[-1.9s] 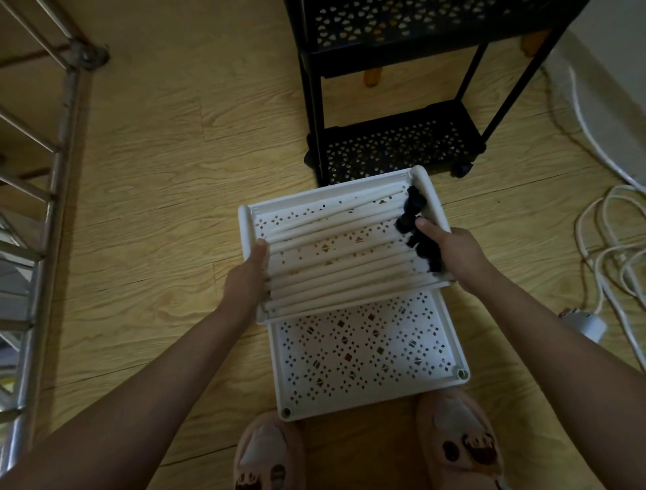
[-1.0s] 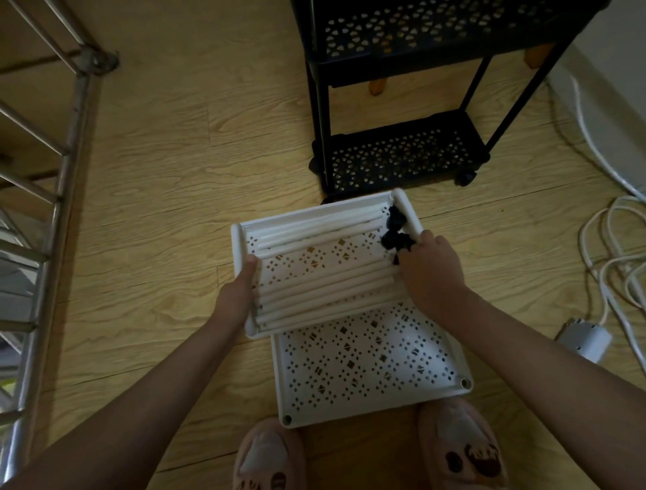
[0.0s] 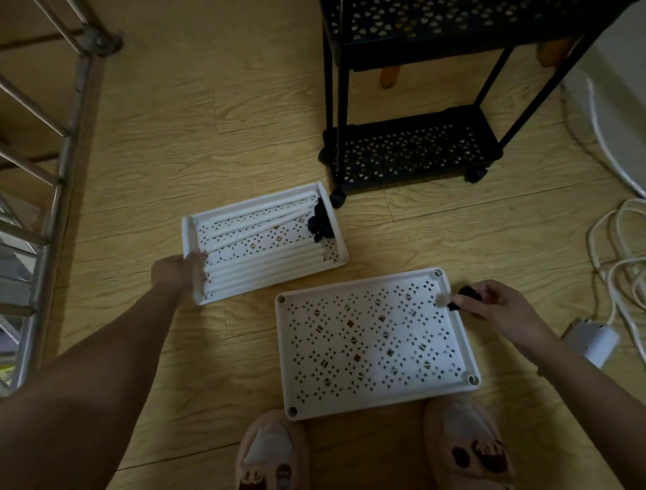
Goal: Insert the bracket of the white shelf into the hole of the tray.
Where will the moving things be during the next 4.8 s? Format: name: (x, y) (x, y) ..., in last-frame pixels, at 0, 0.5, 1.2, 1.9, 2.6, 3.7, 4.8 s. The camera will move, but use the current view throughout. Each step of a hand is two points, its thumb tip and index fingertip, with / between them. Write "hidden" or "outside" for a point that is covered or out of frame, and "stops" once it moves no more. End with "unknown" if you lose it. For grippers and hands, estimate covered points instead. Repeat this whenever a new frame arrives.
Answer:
white perforated shelf tray: (373, 341) (373, 341) (384, 305) (378, 365) (393, 261) (414, 343) (393, 386)
black caster wheel: (466, 297) (475, 313) (531, 286) (531, 240) (503, 238) (532, 284) (499, 293)
left hand: (203, 251)/(196, 265) (424, 369)/(407, 348) (446, 301)/(465, 280) (475, 239)/(454, 193) (471, 237)/(426, 174) (486, 239)/(474, 180) (466, 265)/(442, 235)
right hand: (449, 301)/(462, 303) (463, 307)/(471, 322) (511, 274)/(515, 287) (487, 234)/(526, 220) (458, 224)/(465, 234) (564, 236)/(476, 175) (482, 240)/(444, 243)

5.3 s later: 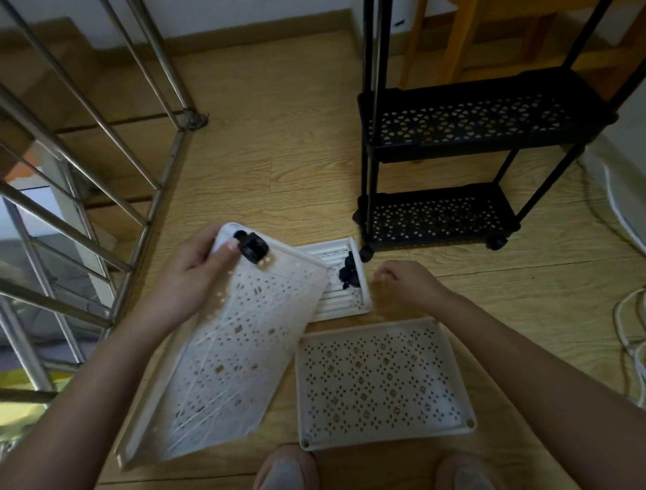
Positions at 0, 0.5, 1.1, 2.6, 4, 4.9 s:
white perforated shelf tray: (234, 349) (192, 336) (194, 325) (268, 306) (327, 342) (267, 355)
black caster wheel: (252, 247) (200, 258) (202, 258) (186, 384) (205, 416) (164, 406)
black caster wheel: hidden (341, 276) (336, 271) (327, 291) (358, 284) (273, 257)
left hand: (239, 237)/(248, 230) (183, 249)/(191, 240) (182, 254)/(197, 244) (302, 272)/(307, 213) (341, 281)/(336, 238) (271, 262)/(266, 260)
right hand: (382, 274)/(377, 278) (355, 274)/(355, 281) (342, 277)/(344, 273) (317, 308)/(322, 300) (350, 257)/(328, 235) (356, 270)/(349, 265)

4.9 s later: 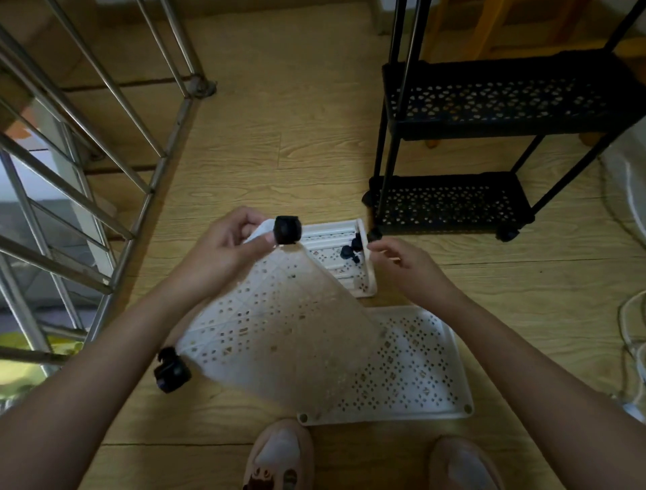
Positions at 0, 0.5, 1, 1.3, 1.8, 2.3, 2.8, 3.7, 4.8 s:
white perforated shelf tray: (278, 328) (271, 329) (265, 333) (270, 336) (289, 336) (316, 330) (360, 276) (306, 306) (349, 298)
black caster wheel: (172, 372) (176, 360) (170, 363) (175, 362) (189, 353) (210, 323) (327, 161) (408, 262) hidden
black caster wheel: (288, 229) (260, 239) (242, 246) (251, 247) (273, 253) (331, 247) (448, 190) (386, 365) (357, 363)
black caster wheel: (357, 242) (357, 242) (357, 246) (356, 249) (355, 253) (376, 290) (435, 283) (440, 244) (433, 263)
left hand: (286, 233)/(280, 232) (256, 248)/(255, 247) (236, 255)/(243, 255) (241, 255)/(249, 257) (269, 263)/(270, 245) (313, 244)/(322, 232) (296, 302)/(297, 291) (278, 223)/(286, 239) (402, 254)/(394, 234)
right hand: (370, 250)/(362, 244) (351, 259)/(350, 250) (349, 260)/(348, 243) (359, 260)/(358, 260) (344, 258)/(350, 248) (345, 311)/(352, 306) (412, 265)/(411, 273) (422, 268)/(400, 242) (393, 245)/(426, 260)

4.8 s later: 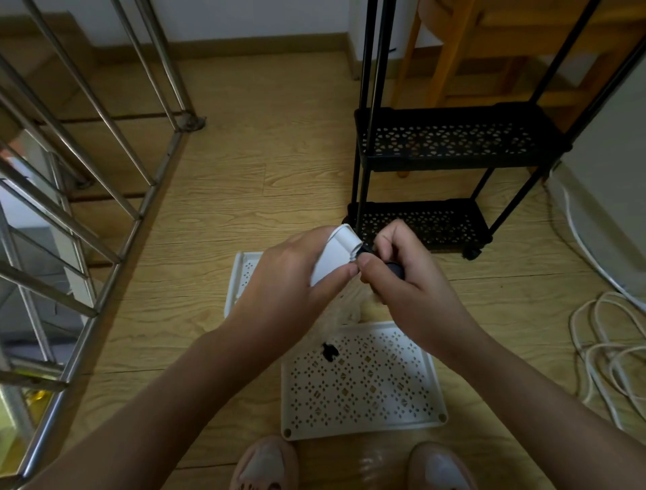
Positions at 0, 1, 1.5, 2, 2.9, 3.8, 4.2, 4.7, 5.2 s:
white perforated shelf tray: (323, 298) (346, 315) (350, 321) (343, 325) (247, 310) (220, 348) (233, 349) (266, 346) (280, 334)
black caster wheel: hidden hidden hidden (466, 373) (260, 409) (153, 444) (172, 449) (237, 442) (230, 420)
black caster wheel: (330, 352) (389, 384) (386, 386) (362, 417) (147, 408) (77, 371) (109, 400) (157, 443) (145, 423)
black caster wheel: (389, 268) (364, 288) (382, 299) (377, 283) (345, 266) (314, 359) (328, 354) (367, 318) (380, 323)
black caster wheel: (338, 296) (338, 296) (338, 296) (338, 296) (338, 296) (339, 299) (346, 272) (350, 275) (370, 276)
left hand: (363, 260)/(359, 246) (365, 267)/(352, 225) (373, 267)/(359, 233) (372, 254)/(372, 230) (238, 231)/(248, 232) (263, 285)/(270, 276) (276, 283)/(282, 269) (312, 271)/(319, 242) (334, 282)/(345, 239)
right hand: (357, 254)/(381, 264) (369, 262)/(352, 239) (381, 247)/(357, 247) (380, 243)/(364, 258) (385, 257)/(367, 268) (336, 296)/(340, 283) (333, 274)/(339, 265) (329, 283)/(339, 271) (351, 273)/(368, 281)

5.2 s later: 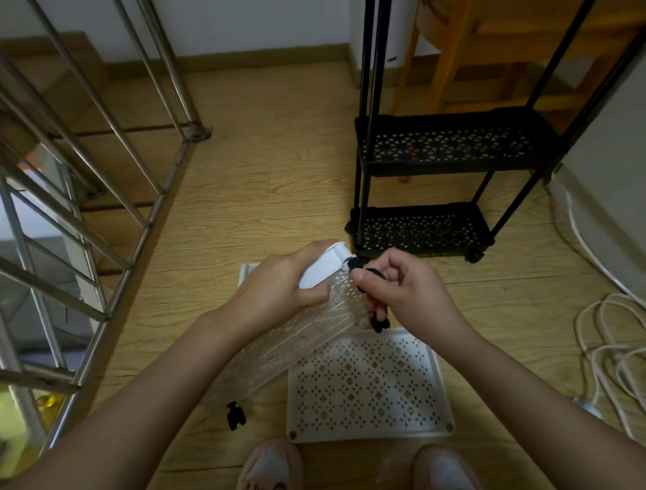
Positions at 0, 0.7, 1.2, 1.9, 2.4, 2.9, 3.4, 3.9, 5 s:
white perforated shelf tray: (283, 333) (275, 320) (317, 329) (304, 338) (240, 349) (219, 355) (274, 372) (288, 366) (309, 374)
white perforated shelf tray: (368, 385) (368, 385) (368, 385) (368, 385) (367, 383) (407, 366) (423, 350) (429, 346) (445, 330)
black caster wheel: (235, 415) (234, 389) (282, 406) (251, 425) (192, 422) hidden hidden hidden hidden
black caster wheel: (156, 416) (137, 378) hidden hidden (102, 401) (107, 401) hidden hidden hidden
black caster wheel: (380, 322) (391, 318) (445, 329) (421, 346) (346, 348) (328, 357) hidden hidden hidden
black caster wheel: (370, 278) (382, 285) (396, 303) (383, 297) (336, 318) (316, 350) (359, 405) (371, 403) hidden
left hand: (334, 283)/(344, 241) (364, 275)/(359, 245) (381, 277)/(357, 270) (373, 276)/(361, 274) (331, 302)/(315, 297) (315, 337)/(293, 330) (337, 400)/(352, 382) (335, 407)/(362, 390) (306, 296)/(313, 289)
right hand: (350, 274)/(367, 282) (374, 256)/(371, 268) (390, 262)/(364, 247) (373, 262)/(359, 268) (415, 367)/(433, 371) (468, 354)/(477, 360) (484, 342)/(497, 343) (441, 347)/(445, 329) (410, 362)/(410, 347)

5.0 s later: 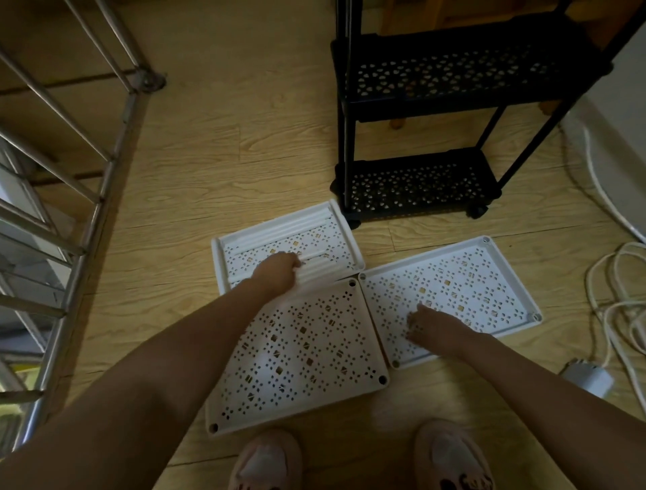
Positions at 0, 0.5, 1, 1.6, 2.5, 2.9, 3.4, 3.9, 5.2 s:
white plastic rod: (301, 263) (295, 268) (213, 256) (142, 323) (169, 326) (179, 297) (189, 292) (182, 298) (172, 305)
left hand: (289, 273)/(297, 264) (291, 279)/(290, 271) (232, 240)/(236, 260) (152, 294)/(160, 322) (176, 300)/(183, 324) (200, 289)/(197, 309) (204, 275)/(210, 302) (195, 279)/(202, 296) (202, 294)/(192, 320)
right hand: (409, 336)/(408, 319) (404, 329)/(404, 310) (377, 316)/(368, 298) (337, 309)/(330, 292) (311, 386)/(322, 328) (313, 387)/(321, 328) (315, 387)/(321, 326) (312, 368)/(321, 325) (300, 334)/(306, 338)

